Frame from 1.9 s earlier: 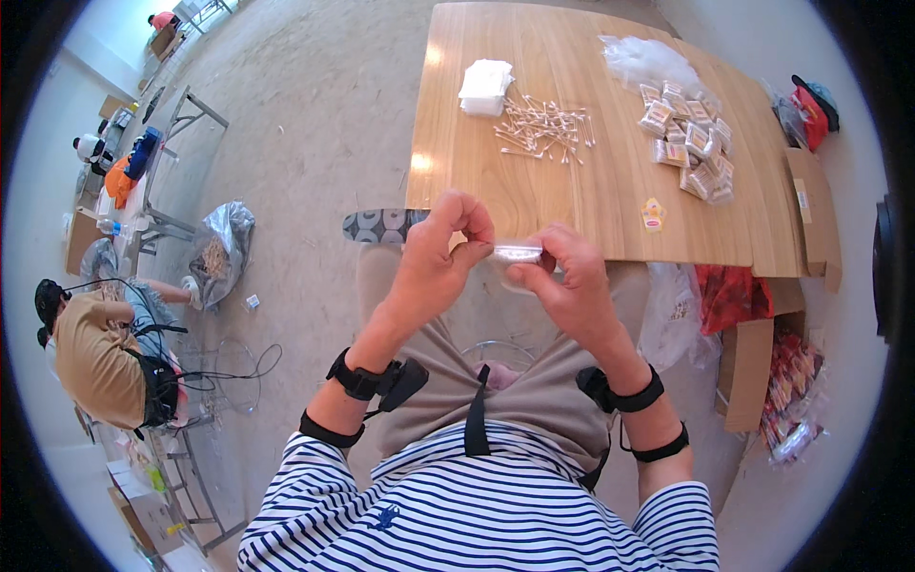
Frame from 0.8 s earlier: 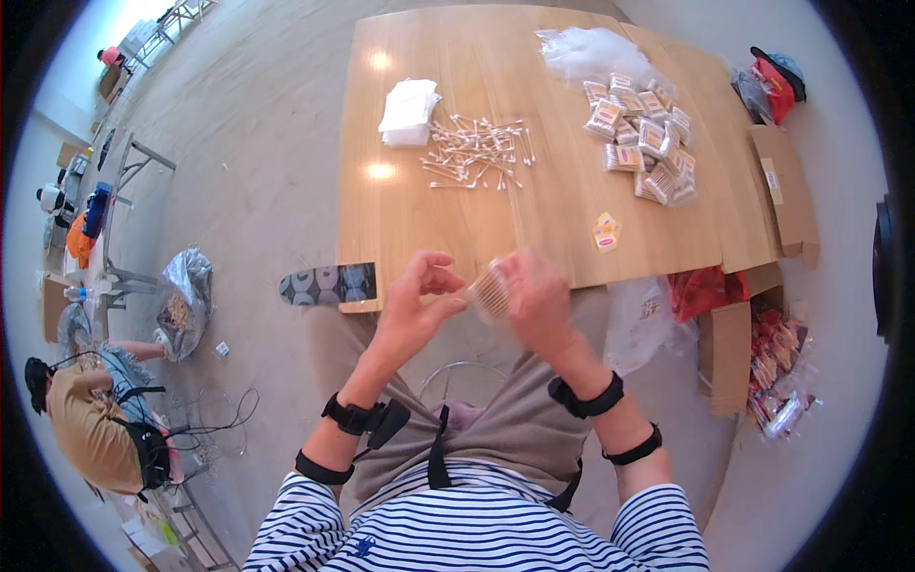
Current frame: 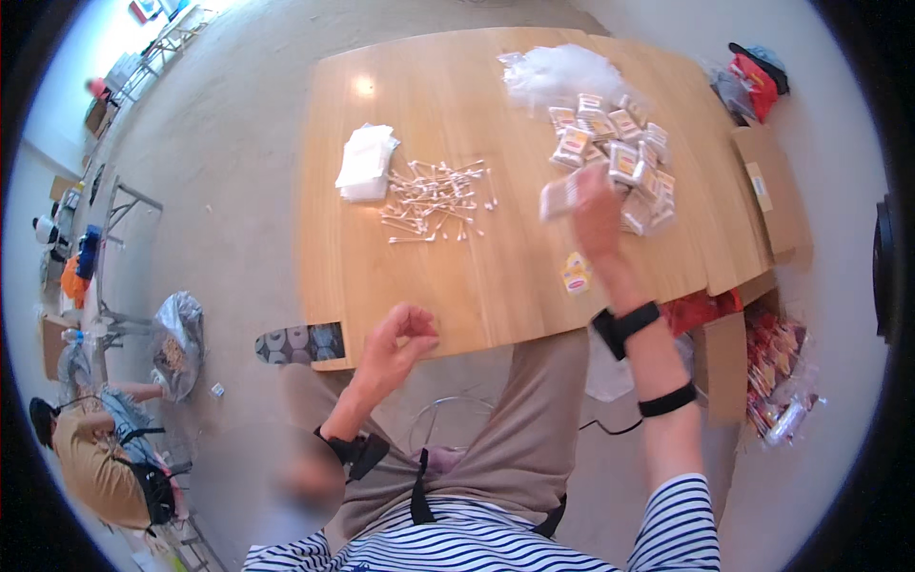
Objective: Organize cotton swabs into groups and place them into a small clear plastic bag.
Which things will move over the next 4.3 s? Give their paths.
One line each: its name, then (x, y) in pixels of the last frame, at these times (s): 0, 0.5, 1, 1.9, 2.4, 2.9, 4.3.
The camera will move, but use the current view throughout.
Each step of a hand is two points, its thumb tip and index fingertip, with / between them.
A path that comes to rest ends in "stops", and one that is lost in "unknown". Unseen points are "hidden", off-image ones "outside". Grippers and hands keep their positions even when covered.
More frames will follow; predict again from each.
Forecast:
small clear packet filled with cotton swabs: (566, 194) (616, 131) stops
small empty clear plastic bag: hidden (368, 147) (366, 148) (395, 290) (378, 381) (344, 381) (306, 373)
left hand: (431, 341)/(425, 322) (350, 202)/(346, 179) (358, 174)/(358, 165) (404, 311)/(393, 307) (372, 390)/(362, 376) (346, 388)/(328, 378) (309, 387)/(313, 385)
right hand: (577, 173)/(585, 177) (551, 246)/(553, 250) (542, 264)/(545, 267) (426, 290)/(421, 315) (371, 345)/(379, 361) (353, 381)/(359, 380) (333, 384)/(327, 380)

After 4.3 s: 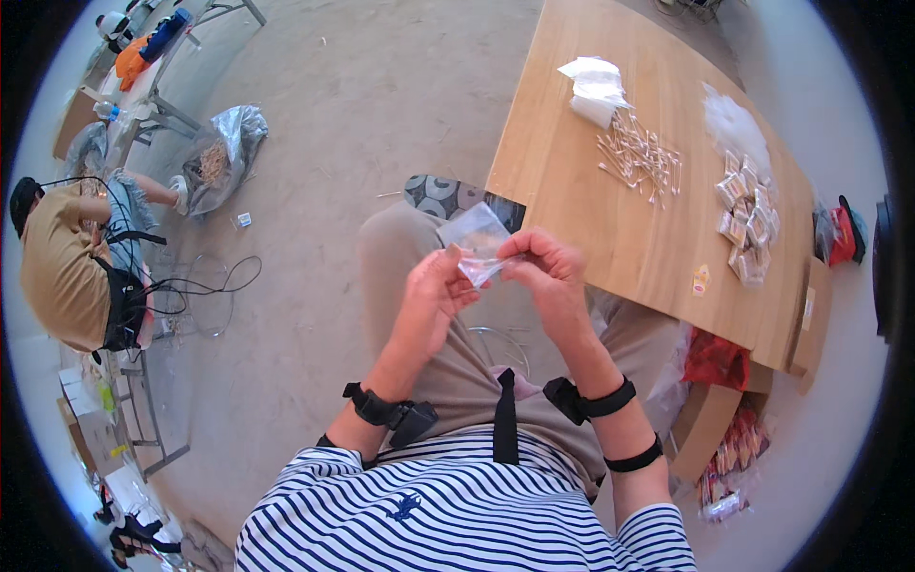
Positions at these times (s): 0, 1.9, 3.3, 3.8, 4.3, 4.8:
small empty clear plastic bag: (476, 240) (436, 232) (379, 183) stops
left hand: (464, 257)/(464, 256) (447, 231)/(441, 243) (390, 172)/(386, 187) stops
right hand: (506, 265)/(502, 258) (479, 256)/(472, 244) (493, 260)/(490, 251) stops

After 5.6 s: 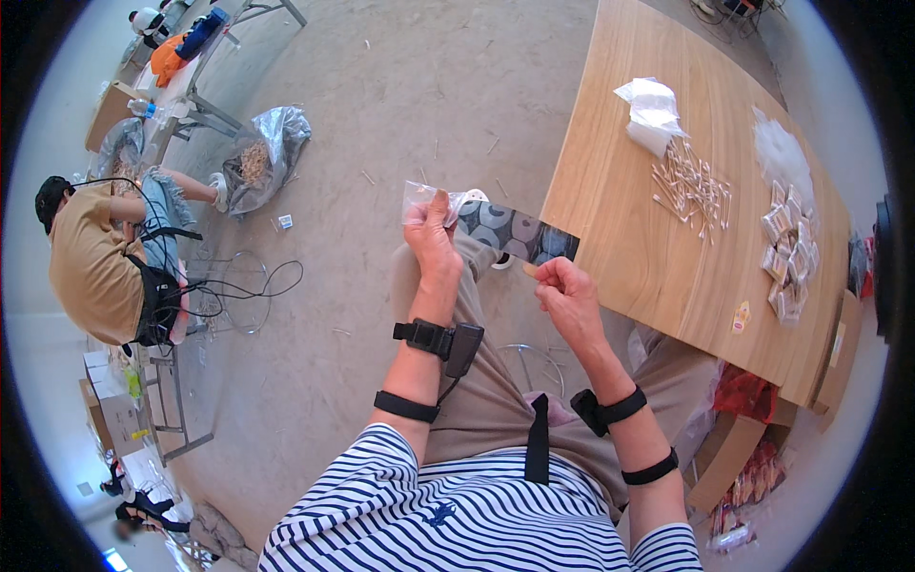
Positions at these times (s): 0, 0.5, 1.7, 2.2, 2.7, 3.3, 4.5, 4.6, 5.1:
small empty clear plastic bag: (429, 203) (430, 202) (429, 207) (434, 201) (440, 197) (427, 196) (474, 213) (474, 213) (494, 225)
left hand: (439, 192)/(434, 204) (440, 192)/(434, 200) (436, 195)/(434, 201) (449, 200)/(442, 208) (464, 203)/(445, 193) (455, 201)/(444, 205) (509, 222)/(489, 206) (510, 223)/(491, 207) (522, 226)/(507, 218)
right hand: (542, 287)/(540, 281) (542, 288)/(539, 281) (510, 224)/(517, 214) (509, 221)/(519, 217) (510, 221)/(519, 217) (510, 220)/(518, 219) (527, 225)/(529, 206) (527, 222)/(528, 203) (557, 246)/(558, 232)

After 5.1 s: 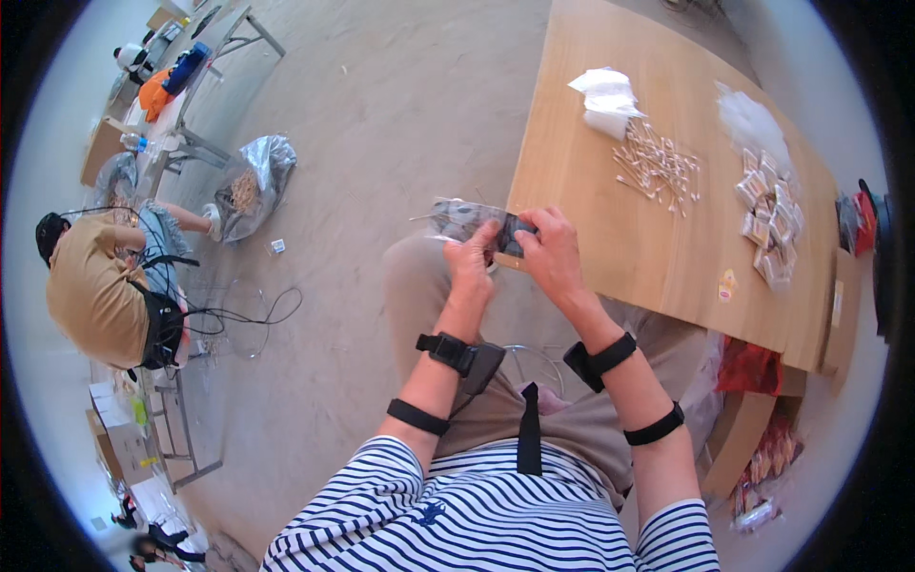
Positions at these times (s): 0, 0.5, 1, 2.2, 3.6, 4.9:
large translucent bag of loose cotton swabs: (703, 372) (703, 372) (703, 372) (679, 377) (662, 389) (676, 401)
left hand: (494, 223)/(479, 217) (455, 244)/(451, 242) (586, 306)/(586, 297) (643, 373)/(637, 361) (640, 359)/(644, 348) (665, 376)/(672, 345)
right hand: (527, 236)/(527, 223) (744, 340)/(737, 341) (668, 379)/(675, 386) (631, 390)/(639, 375) (662, 377)/(661, 378) (654, 364)/(647, 361)

